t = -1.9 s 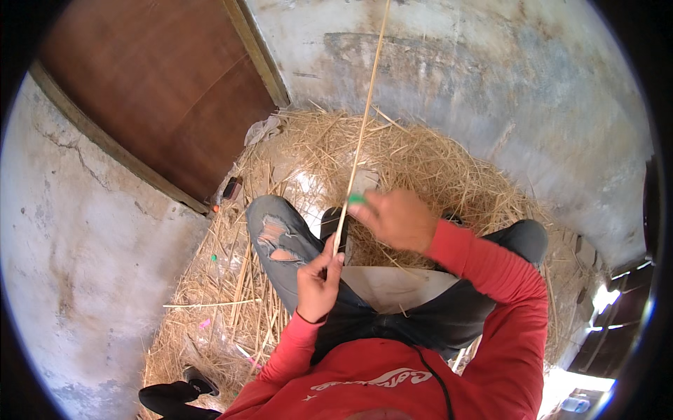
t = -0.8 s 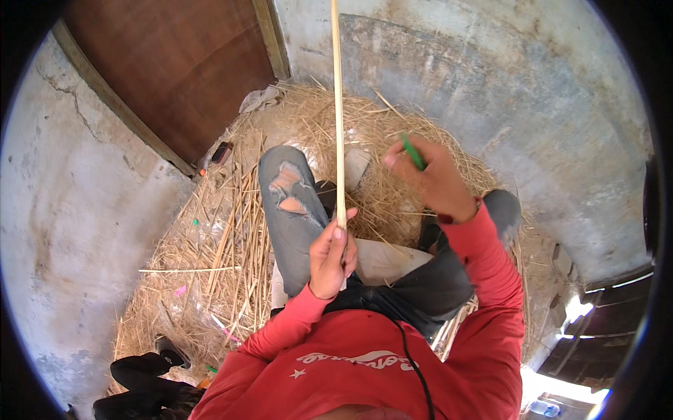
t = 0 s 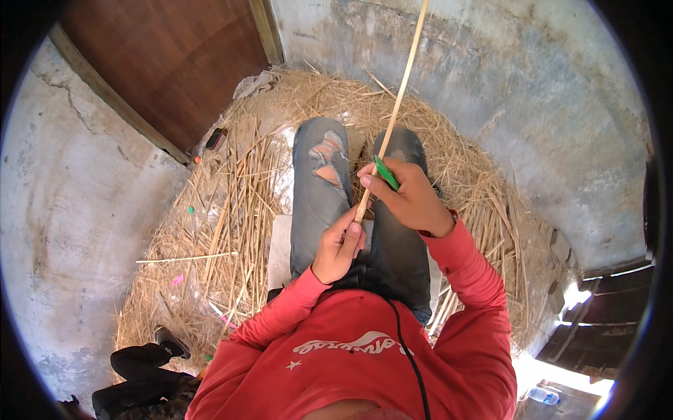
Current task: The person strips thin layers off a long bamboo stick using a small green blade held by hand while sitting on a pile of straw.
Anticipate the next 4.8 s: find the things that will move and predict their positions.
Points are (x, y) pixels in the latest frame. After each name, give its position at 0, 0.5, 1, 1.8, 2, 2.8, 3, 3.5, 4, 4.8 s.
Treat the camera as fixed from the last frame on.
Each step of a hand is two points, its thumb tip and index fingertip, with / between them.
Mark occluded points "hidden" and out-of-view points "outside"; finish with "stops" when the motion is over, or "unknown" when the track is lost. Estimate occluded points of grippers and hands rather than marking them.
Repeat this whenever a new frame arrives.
long bamboo stick: (396, 107) (406, 110) (404, 92) (413, 82) (416, 95) (347, 69) (291, 40) (380, 82) (360, 99) (356, 111)
green utility knife: (386, 174) (397, 157) (396, 155) (396, 159) (402, 159) (370, 177) (407, 136) (442, 21) (408, 66) (410, 59)
left hand: (359, 224)/(368, 204) (359, 231)/(357, 208) (224, 148)/(169, 74) unknown
right hand: (367, 183)/(365, 179) (379, 160)/(377, 158) (383, 158)/(377, 159) (386, 162)/(381, 162) (387, 163)/(385, 162) (350, 180)/(354, 168) (386, 136)/(387, 129) (423, 10)/(411, 21) (403, 65)/(407, 75) (404, 60)/(416, 71)

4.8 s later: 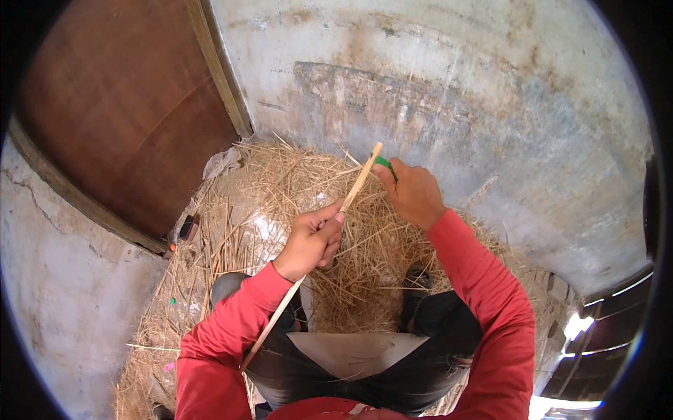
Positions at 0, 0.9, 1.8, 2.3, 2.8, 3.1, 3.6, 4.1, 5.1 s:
long bamboo stick: (318, 255) (314, 256) (324, 255) (340, 261) (327, 262) (328, 256) (333, 250) (325, 254) (325, 254)
green utility knife: (384, 164) (418, 153) (409, 184) (417, 180) (385, 202) (381, 197) (391, 173) (357, 213) (354, 216)
left hand: (341, 216)/(348, 199) (332, 218)/(353, 208) (334, 233)/(351, 227) (355, 241)/(371, 236) (346, 240)/(363, 235) (345, 236)/(363, 231) (343, 232)/(362, 223) (340, 227)/(353, 212) (336, 224)/(355, 213)
right hand: (376, 170)/(392, 178) (407, 155)/(412, 166) (407, 193)/(409, 193) (417, 186)/(422, 198) (389, 201)/(393, 211) (391, 195)/(385, 199) (384, 193)/(383, 202) (369, 208)/(373, 219) (368, 208)/(367, 217)

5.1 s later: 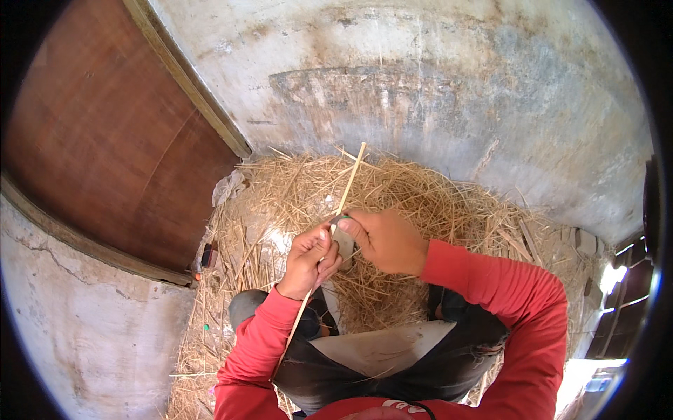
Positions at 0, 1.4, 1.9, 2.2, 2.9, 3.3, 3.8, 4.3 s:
green utility knife: (343, 217) (337, 226) (346, 229) (347, 214) (353, 234) (378, 165) (356, 222) (447, 123)
left hand: (326, 229)/(346, 214) (302, 219)/(343, 211) (325, 230)/(343, 212) (327, 236)/(342, 215) (339, 247)/(343, 217) (345, 239)/(345, 213) (343, 249)/(340, 219) (346, 268)/(348, 241)
right hand: (354, 207)/(358, 216) (341, 229)/(349, 237) (344, 233)/(359, 229) (345, 221)/(355, 214) (352, 237)/(365, 232) (373, 169)/(388, 173) (356, 223)/(369, 219) (441, 125)/(442, 129)

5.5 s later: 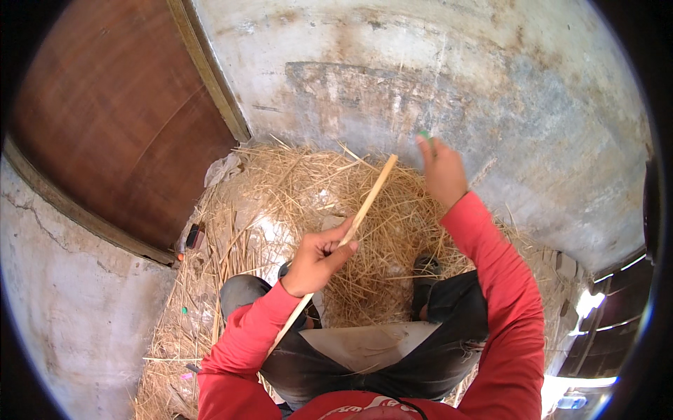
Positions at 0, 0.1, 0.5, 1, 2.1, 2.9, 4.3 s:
green utility knife: (427, 140) (449, 131) (393, 181) (386, 190) (407, 169) (373, 183) hidden
right hand: (419, 141)/(429, 154) (437, 132)/(442, 145) (384, 191)/(390, 191) (380, 199)/(383, 199) (403, 168)/(406, 182) (377, 187)/(378, 192) (370, 201)/(365, 204)

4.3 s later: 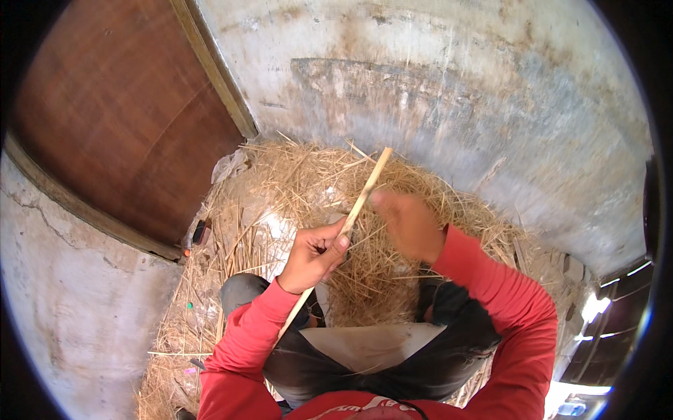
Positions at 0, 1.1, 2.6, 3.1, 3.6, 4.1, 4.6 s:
green utility knife: hidden (375, 210) (365, 219) (428, 164) (381, 203) (370, 223) (376, 194)
left hand: (346, 238)/(354, 214) (348, 233)/(352, 214) (344, 238)/(343, 216) (344, 243)/(347, 223) (342, 246)/(343, 230) (347, 244)/(346, 226) (341, 243)/(338, 227)
right hand: (373, 202)/(368, 204) (359, 221)/(367, 221) (360, 231)/(368, 225) (415, 171)/(420, 173) (372, 214)/(377, 212) (370, 221)/(376, 216) (374, 204)/(380, 201)

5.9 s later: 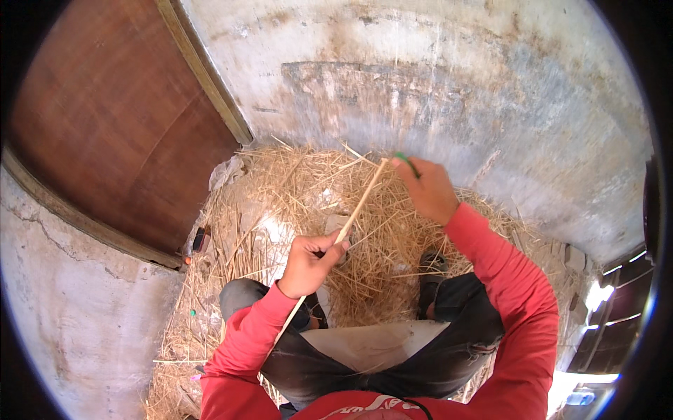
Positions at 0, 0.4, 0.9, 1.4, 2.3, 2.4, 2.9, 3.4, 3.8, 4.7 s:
long bamboo stick: (330, 252) (325, 259) (327, 250) (331, 256) (331, 256) (332, 252) (333, 250) (315, 253) (333, 256) (402, 227)
green utility knife: (405, 162) (389, 182) (356, 234) (395, 175) (402, 167) (391, 186) (375, 205) (372, 231) (393, 185) (500, 146)
left hand: (343, 246)/(347, 231) (341, 241)/(350, 229) (341, 243)/(349, 231) (345, 249)/(355, 239) (348, 238)/(359, 236) (346, 236)/(359, 233) (348, 237)/(358, 222) (327, 221)/(341, 211) (344, 232)/(364, 230) (357, 289)/(371, 289)
right hand: (387, 179)/(390, 181) (368, 202)/(371, 199) (355, 227)/(355, 215) (376, 197)/(381, 194) (388, 178)/(400, 181) (376, 193)/(389, 196) (360, 217)/(361, 217) (357, 250)/(370, 245) (368, 198)/(372, 205) (486, 128)/(478, 134)

